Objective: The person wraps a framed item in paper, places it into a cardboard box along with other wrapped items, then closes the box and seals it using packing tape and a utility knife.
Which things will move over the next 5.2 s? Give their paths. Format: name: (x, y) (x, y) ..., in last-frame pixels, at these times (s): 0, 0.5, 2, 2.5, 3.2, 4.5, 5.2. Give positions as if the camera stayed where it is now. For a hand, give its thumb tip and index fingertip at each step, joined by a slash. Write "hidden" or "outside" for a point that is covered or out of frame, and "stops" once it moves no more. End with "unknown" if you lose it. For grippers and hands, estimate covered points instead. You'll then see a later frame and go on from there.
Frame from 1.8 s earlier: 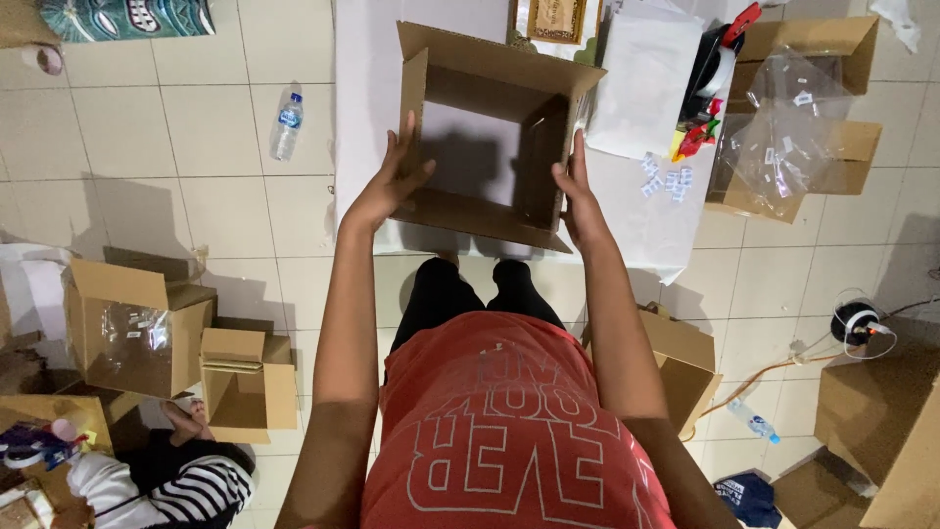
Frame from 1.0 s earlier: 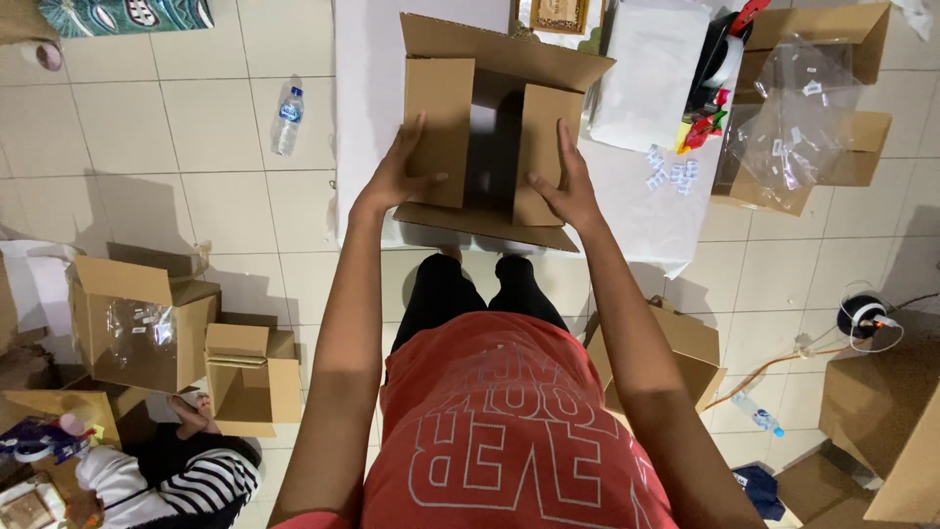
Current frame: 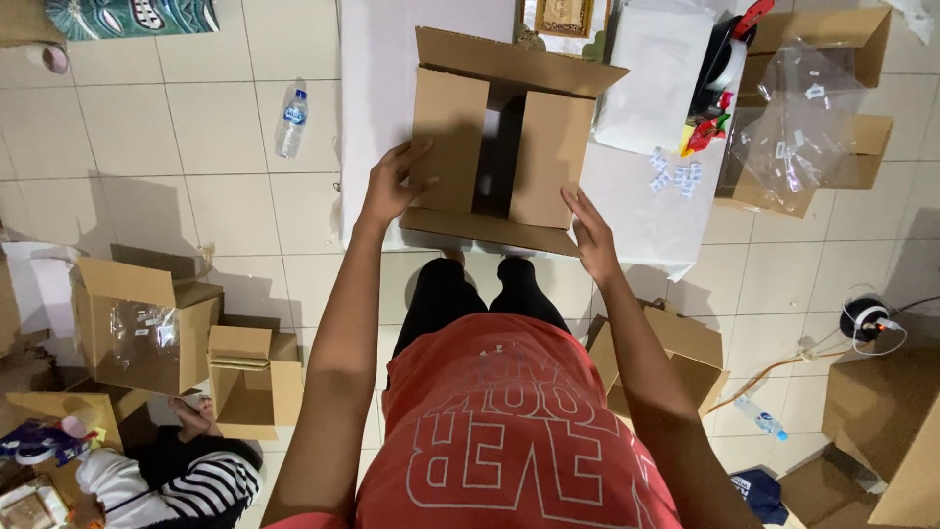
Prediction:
left hand: (437, 181)/(433, 139) (412, 191)/(423, 167) (435, 207)/(409, 195) (436, 208)/(425, 180) (435, 207)/(421, 180) (441, 198)/(430, 147) (442, 202)/(432, 152)
right hand: (578, 220)/(563, 188) (556, 226)/(568, 195) (553, 203)/(578, 196) (548, 192)/(579, 156) (510, 171)/(502, 118) (533, 178)/(574, 137) (572, 152)/(591, 141)

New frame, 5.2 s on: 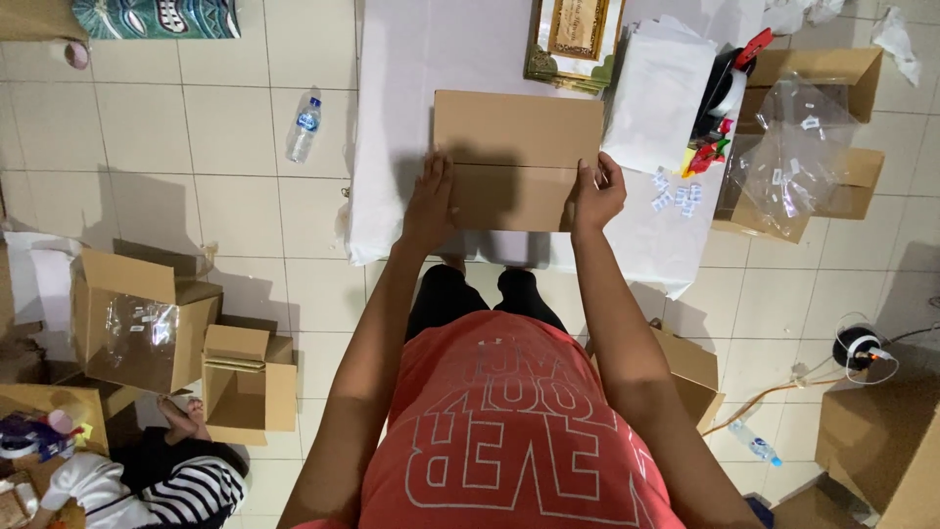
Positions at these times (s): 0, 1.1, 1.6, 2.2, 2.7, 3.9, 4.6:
brown cardboard box: (515, 162) (512, 166) (510, 166) (517, 167) (498, 179) (506, 175) (508, 172)
left hand: (456, 207)/(450, 158) (445, 163)/(433, 144) (444, 164)/(429, 147) (462, 159)/(448, 146) (456, 168)/(442, 157) (469, 167)/(453, 155) (469, 160)/(454, 147)
right hand: (584, 164)/(602, 155) (587, 169)/(598, 161) (592, 172)/(599, 164) (678, 248)/(680, 241) (773, 234)/(783, 264) (634, 235)/(676, 249) (620, 248)/(673, 251)

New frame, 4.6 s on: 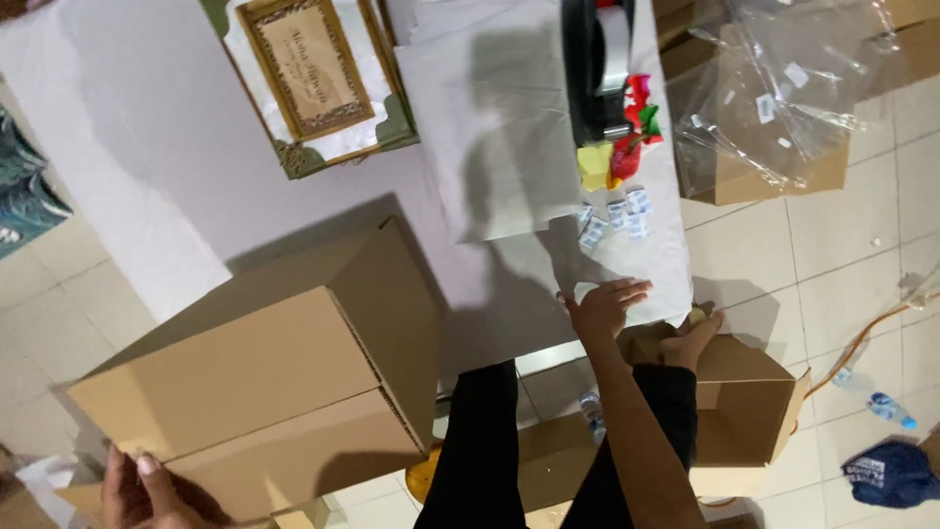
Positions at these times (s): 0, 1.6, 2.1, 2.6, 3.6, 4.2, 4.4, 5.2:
brown cardboard box: (272, 379) hidden hidden hidden (229, 460) (190, 489) (200, 474) (179, 497)
roll of tan packing tape: (698, 316) hidden hidden (598, 357) (495, 289) (450, 294) (432, 289) (410, 274)
right hand: (562, 297)/(635, 279) (525, 324)/(532, 323) (514, 320)/(527, 319) (592, 367)/(596, 365) (414, 476)/(428, 460) outside/(323, 511) (264, 523)/(302, 500) (465, 430)/(465, 454)

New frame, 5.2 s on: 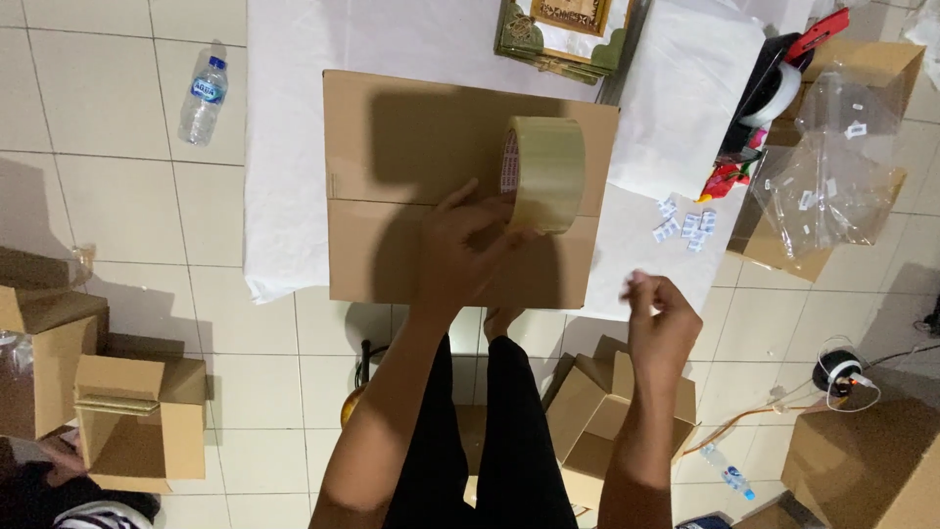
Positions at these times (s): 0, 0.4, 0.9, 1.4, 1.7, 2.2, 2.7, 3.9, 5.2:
roll of tan packing tape: (542, 173) (546, 159) (553, 155) (553, 164) (547, 164) (552, 156) (540, 164) (531, 156) (530, 152)
left hand: (534, 226)/(528, 210) (529, 204)/(517, 197) (546, 196)/(528, 190) (519, 222)/(513, 181) (530, 223)/(519, 200) (517, 211)/(503, 189) (542, 215)/(538, 150) (527, 214)/(527, 191) (520, 203)/(511, 185)
right hand: (646, 277)/(628, 301) (637, 263)/(631, 281) (569, 234)/(593, 207) (564, 187)/(561, 183) (557, 201)/(557, 168) (542, 219)/(551, 190) (552, 212)/(544, 202) (526, 215)/(528, 189) (523, 213)/(521, 185)

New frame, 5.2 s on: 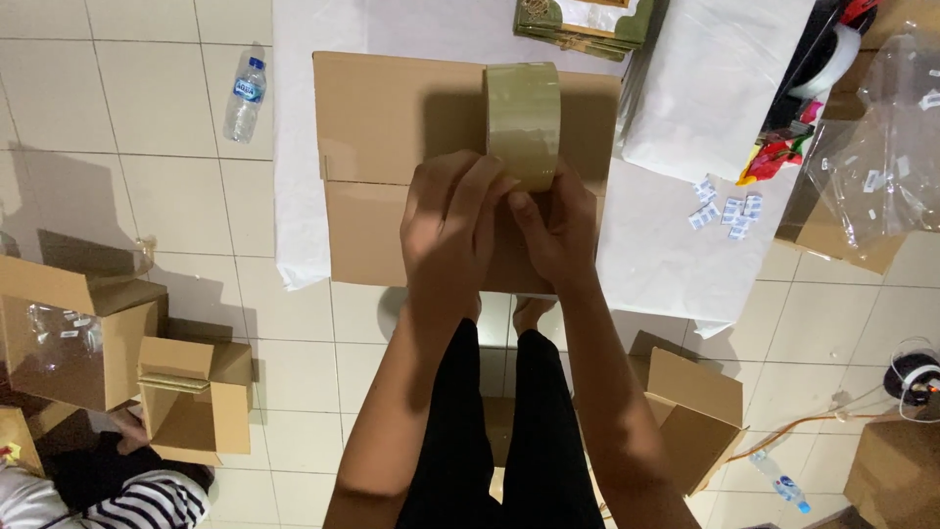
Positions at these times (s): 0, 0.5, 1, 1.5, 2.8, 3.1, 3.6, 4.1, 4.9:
left hand: (509, 179)/(500, 161) (505, 174)/(497, 161) (509, 176)/(496, 163) (504, 171)/(491, 164) (493, 159)/(492, 162) (494, 162)/(493, 162) (513, 195)/(499, 144) (500, 165)/(492, 163) (493, 175)/(496, 155)

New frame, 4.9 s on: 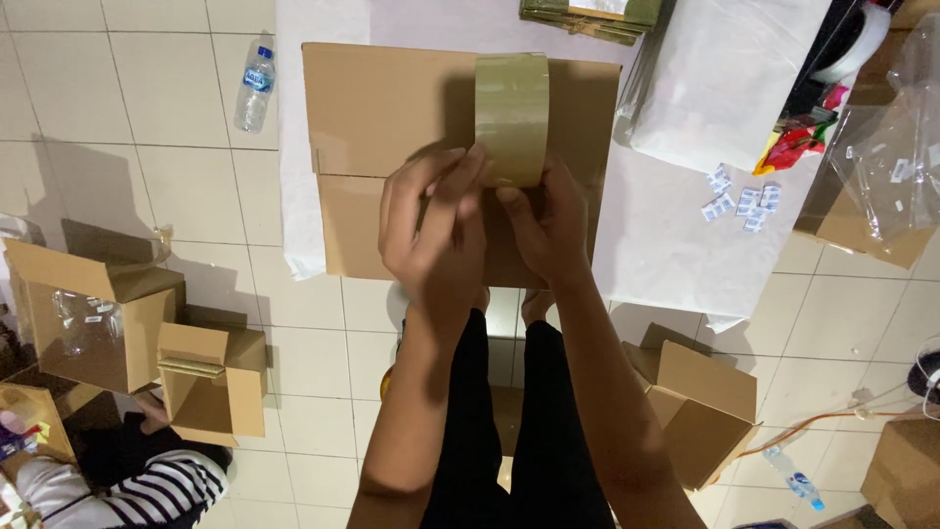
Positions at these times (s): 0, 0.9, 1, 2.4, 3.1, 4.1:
left hand: (478, 173)/(483, 152) (487, 169)/(484, 151) (490, 167)/(486, 150) (496, 182)/(477, 156) (450, 172)/(482, 154) (507, 186)/(481, 157)

